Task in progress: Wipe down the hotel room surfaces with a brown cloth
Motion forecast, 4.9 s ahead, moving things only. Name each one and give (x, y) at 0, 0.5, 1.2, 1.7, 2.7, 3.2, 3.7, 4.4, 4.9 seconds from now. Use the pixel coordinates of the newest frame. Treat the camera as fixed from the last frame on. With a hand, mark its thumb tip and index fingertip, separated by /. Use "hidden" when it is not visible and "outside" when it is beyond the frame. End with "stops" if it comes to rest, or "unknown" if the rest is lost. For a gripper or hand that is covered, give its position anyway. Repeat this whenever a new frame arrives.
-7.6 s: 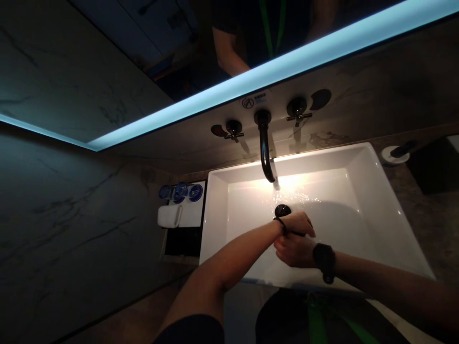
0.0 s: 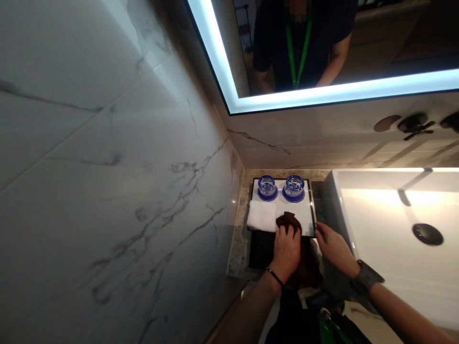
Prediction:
brown cloth: (303, 247) (305, 251) (305, 251) (311, 233) (291, 230) (282, 275) (238, 230) (252, 214) (289, 171)
black amenity tray with glasses and white towel: (280, 214) (281, 215) (280, 217) (277, 216) (277, 219) (280, 225) (280, 226) (286, 239) (279, 236)
left hand: (297, 240)/(300, 229) (299, 238)/(301, 237) (311, 223)/(311, 220) (319, 205)/(322, 200) (324, 225)/(318, 223) (273, 259)/(277, 266) (231, 210)/(232, 208) (249, 210)/(255, 208) (289, 167)/(299, 173)
right hand: (318, 231)/(315, 225) (314, 225)/(312, 226) (315, 232)/(312, 224) (313, 231)/(308, 227) (316, 244)/(310, 240) (320, 241)/(319, 235) (314, 226)/(314, 212) (323, 243)/(322, 229) (317, 234)/(319, 218)

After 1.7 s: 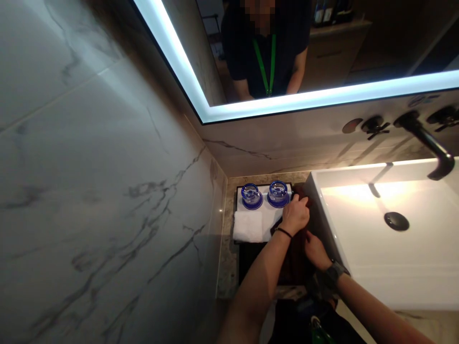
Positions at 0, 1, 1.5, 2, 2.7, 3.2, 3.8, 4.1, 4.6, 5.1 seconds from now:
brown cloth: (299, 239) (280, 238) (275, 291) (224, 249) (238, 226) (272, 178) (278, 184) (258, 185) (255, 181) (272, 190)
black amenity tray with glasses and white towel: (265, 224) (266, 227) (269, 233) (269, 234) (277, 247) (269, 245) (267, 245) (268, 245) (258, 254) (263, 255)
left hand: (304, 209)/(306, 203) (311, 228)/(305, 226) (264, 275)/(269, 282) (214, 228)/(216, 224) (235, 223)/(241, 219) (272, 174)/(282, 179) (271, 189)/(279, 195) (253, 191)/(260, 197) (265, 174)/(273, 176) (279, 188)/(283, 185)
right hand: (302, 235)/(296, 231) (306, 249)/(299, 245) (308, 245)/(308, 238) (302, 230)/(301, 215) (312, 246)/(310, 231) (306, 237)/(305, 221) (303, 236)/(303, 221) (304, 236)/(303, 222) (300, 248)/(297, 233) unknown

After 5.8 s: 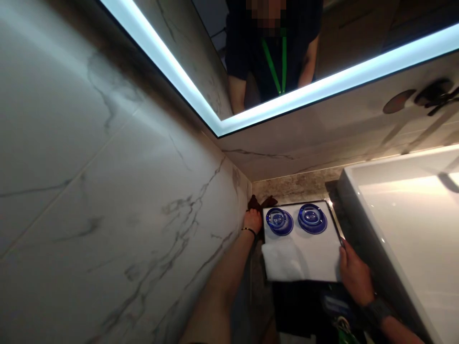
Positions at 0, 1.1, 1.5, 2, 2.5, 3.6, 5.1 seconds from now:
brown cloth: (258, 205) (270, 187) (263, 199) (262, 202) (260, 204) outside (342, 230)
black amenity tray with glasses and white towel: (304, 262) (310, 262) (311, 262) (311, 262) (312, 263) (288, 228) (284, 226)
left hand: (258, 217)/(259, 217) (270, 193)/(270, 184) (259, 188)/(256, 185) (259, 190)/(257, 186) (258, 200)/(259, 201) outside/(263, 321) (369, 272)/(367, 253)
right hand: (339, 250)/(339, 239) (346, 261)/(349, 251) unknown

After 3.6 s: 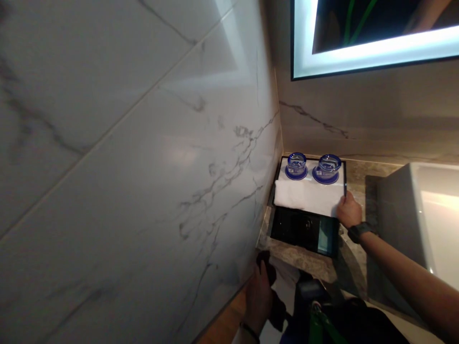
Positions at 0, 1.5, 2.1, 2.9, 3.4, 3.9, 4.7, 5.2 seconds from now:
brown cloth: (273, 289) (366, 219) outside (285, 226) (284, 227) (283, 228) (281, 225) (284, 237)
light blue packet: (325, 237) (325, 237) (325, 237) (325, 237) (325, 237) (325, 237) (325, 237) (311, 227)
left hand: (257, 285)/(261, 260) (379, 259)/(382, 246) (271, 323)/(277, 316) (311, 239)/(308, 233) (316, 245)/(316, 237) (315, 241)/(317, 241) (299, 232)/(306, 236) (262, 242)/(265, 244)
right hand: (342, 198)/(343, 195) outside (446, 343)/(406, 317) (336, 260)/(322, 250) (336, 261)/(321, 250) (333, 262)/(319, 251) (333, 260)/(320, 253) (310, 235)/(315, 229)

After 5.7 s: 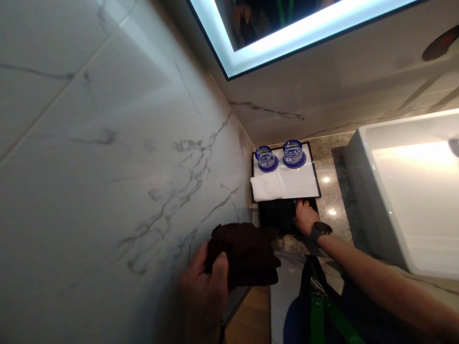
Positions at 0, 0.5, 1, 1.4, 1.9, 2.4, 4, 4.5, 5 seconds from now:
brown cloth: (242, 254) (269, 231) (266, 234) (267, 232) (265, 240) (264, 238) (255, 192) (262, 230) outside
black amenity tray with glasses and white towel: (285, 185) (285, 185) (285, 185) (285, 185) (285, 185) (285, 185) (306, 188) (309, 189) (313, 193)
light blue packet: (297, 207) (336, 240) (313, 231) (312, 232) (313, 228) (306, 204) (329, 219) stops
left hand: (220, 252)/(224, 247) (298, 209)/(298, 207) (298, 230)/(303, 230) (293, 206)/(295, 203) (282, 226)/(288, 228) (266, 259)/(270, 259) (247, 168)/(245, 157) (269, 249)/(270, 236) outside
right hand: (300, 213)/(299, 204) (340, 240)/(334, 230) (318, 234)/(316, 229) (317, 235)/(315, 231) (319, 230)/(316, 227) (301, 212)/(299, 215) (342, 201)/(336, 197) (341, 201)/(341, 199) (332, 205)/(335, 201)

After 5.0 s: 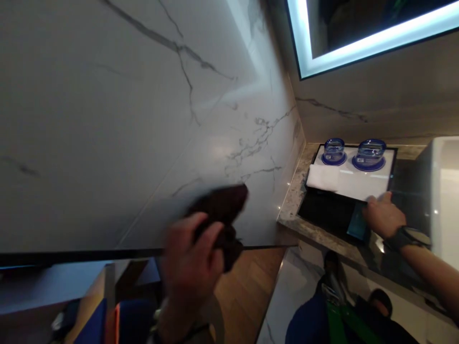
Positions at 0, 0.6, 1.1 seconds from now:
brown cloth: (219, 220) (262, 230) (256, 255)
black amenity tray with glasses and white towel: (346, 187) (357, 192) (357, 192)
left hand: (210, 243)/(221, 226) (264, 246)/(268, 242) (266, 265)/(268, 260)
right hand: (364, 205)/(371, 205) (401, 269)/(389, 250) (382, 258)/(372, 247)

